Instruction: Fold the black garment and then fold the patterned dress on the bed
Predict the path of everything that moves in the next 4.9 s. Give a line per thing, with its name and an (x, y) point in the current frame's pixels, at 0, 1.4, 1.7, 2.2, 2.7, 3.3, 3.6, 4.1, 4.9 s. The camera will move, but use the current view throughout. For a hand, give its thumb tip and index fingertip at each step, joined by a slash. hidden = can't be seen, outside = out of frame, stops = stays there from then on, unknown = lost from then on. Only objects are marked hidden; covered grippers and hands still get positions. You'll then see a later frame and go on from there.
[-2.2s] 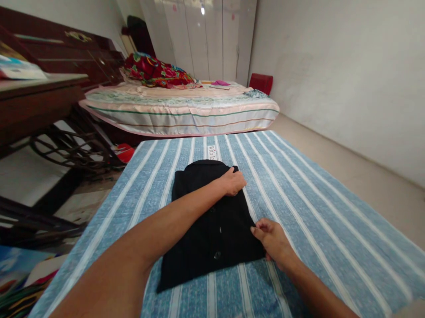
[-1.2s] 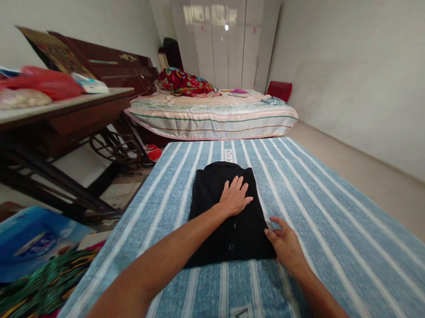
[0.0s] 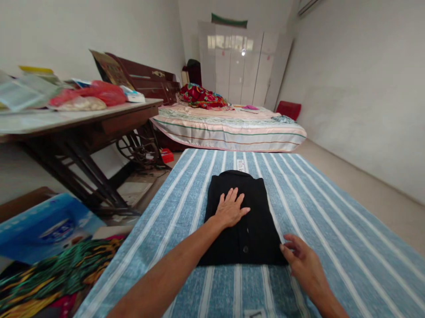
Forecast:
black collared shirt: (242, 223) (233, 220) (229, 207) (237, 187) (238, 188) (238, 190) (238, 190) (238, 188) (237, 183)
left hand: (249, 209)/(243, 196) (260, 220)/(263, 213) (252, 202)/(257, 197) (210, 174)/(223, 186) (220, 183)/(221, 183) (218, 185)/(213, 190) (216, 183)/(212, 183) (250, 200)/(245, 184) (237, 205)/(243, 183)
right hand: (281, 244)/(282, 238) (272, 243)/(258, 241) (262, 204)/(257, 214) (252, 175)/(247, 178) (250, 174)/(248, 174) (250, 174)/(251, 173) (249, 175)/(252, 175) (249, 172)/(251, 172) (256, 197)/(247, 188)

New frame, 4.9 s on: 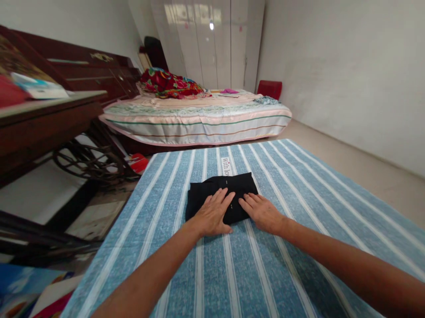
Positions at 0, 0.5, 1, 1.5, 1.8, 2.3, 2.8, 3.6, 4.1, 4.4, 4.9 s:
black collared shirt: (224, 196) (221, 192) outside outside outside outside (232, 279) (243, 235) (248, 232) (244, 247) (233, 303)
left hand: (228, 230)/(232, 196) (206, 209)/(217, 200) (193, 279)/(205, 274) (195, 267)/(196, 264) (183, 280)/(187, 265) (187, 283)/(186, 266) (162, 275)/(187, 278) (222, 260)/(221, 240) (253, 274)/(230, 241) (213, 269)/(217, 234) (197, 266)/(198, 242)
right hand: (252, 211)/(239, 201) (253, 193)/(242, 198) (266, 254)/(258, 252) (260, 250)/(258, 246) (227, 252)/(224, 234) (204, 291)/(199, 274) (219, 241)/(213, 228) (241, 201)/(241, 193) (247, 199)/(248, 189) (271, 214)/(269, 207) (298, 310)/(299, 316)

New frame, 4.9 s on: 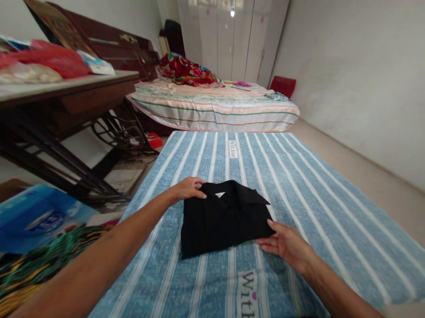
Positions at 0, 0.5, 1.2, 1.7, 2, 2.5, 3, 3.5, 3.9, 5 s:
black collared shirt: (227, 217) (228, 219) (227, 221) (220, 224) stops
left hand: (206, 196)/(207, 187) (192, 206)/(187, 203) (193, 208)/(194, 201) (190, 219)/(194, 209) (193, 209)/(189, 211) (190, 207)/(188, 207) (188, 207)/(187, 207) (188, 207)/(188, 208) (189, 205)/(189, 208) (196, 209)/(196, 199)
right hand: (266, 222)/(266, 228) (260, 214)/(261, 214) (254, 207)/(257, 210) (201, 191)/(210, 196) (207, 184)/(216, 191) (208, 185)/(214, 191) (204, 202)/(198, 206) (203, 200)/(202, 202) (201, 205)/(201, 203) (190, 203)/(194, 204)

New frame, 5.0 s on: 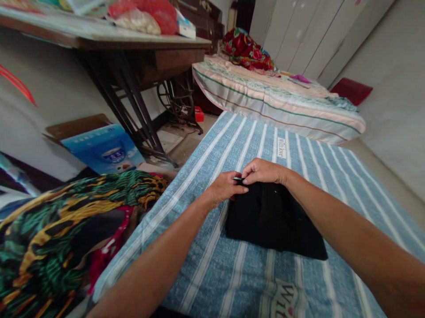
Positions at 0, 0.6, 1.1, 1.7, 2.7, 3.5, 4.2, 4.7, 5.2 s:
black collared shirt: (271, 217) (271, 217) (267, 218) (270, 216) (273, 220) (272, 219) (275, 217) (280, 214) (277, 213)
left hand: (249, 191)/(247, 181) (243, 189)/(242, 176) (235, 188)/(229, 170) (235, 210)/(236, 197) (231, 218)/(232, 214) (233, 217)/(230, 229) (229, 213)/(225, 219) (248, 198)/(249, 190) (244, 199)/(246, 190)
right hand: (245, 183)/(246, 185) (242, 184)/(242, 183) (236, 179)/(241, 180) (263, 186)/(264, 188) (241, 185)/(243, 186) (239, 181)/(246, 187) (284, 183)/(281, 187) (317, 192)/(311, 194) (303, 196)/(300, 198)

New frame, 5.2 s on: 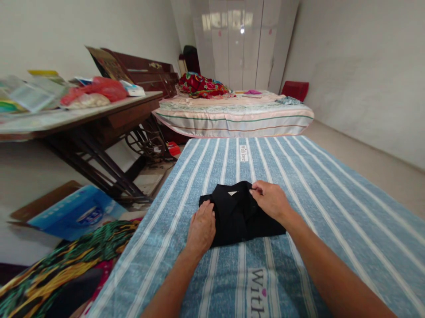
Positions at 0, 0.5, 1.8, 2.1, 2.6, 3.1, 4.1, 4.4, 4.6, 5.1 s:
left hand: (212, 213)/(214, 205) (213, 209)/(216, 200) (237, 204)/(238, 204) (237, 204)/(238, 205) (238, 209)/(243, 204) (238, 209)/(244, 200) (205, 210)/(198, 204) (208, 201)/(203, 194) (208, 201)/(206, 196) (206, 200)/(205, 200)
right hand: (253, 192)/(252, 194) (256, 203)/(255, 199) (248, 206)/(243, 194) (247, 206)/(243, 193) (245, 204)/(247, 205) (268, 204)/(270, 201) (267, 201)/(270, 199) (258, 194)/(262, 186) (259, 195)/(261, 190) (260, 190)/(263, 193)

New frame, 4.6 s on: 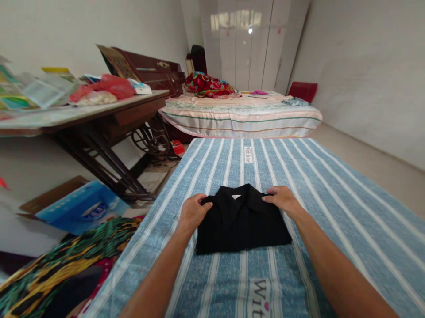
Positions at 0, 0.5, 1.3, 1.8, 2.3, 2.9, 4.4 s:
left hand: (210, 203)/(209, 198) (208, 202)/(207, 201) (230, 191)/(229, 184) (229, 187)/(230, 183) (230, 186)/(231, 186) (222, 189)/(223, 186) (211, 224)/(203, 232)
right hand: (263, 198)/(265, 194) (265, 194)/(268, 197) (242, 192)/(241, 182) (245, 189)/(248, 188) (245, 189)/(251, 187) (252, 187)/(250, 188) (273, 203)/(276, 199)

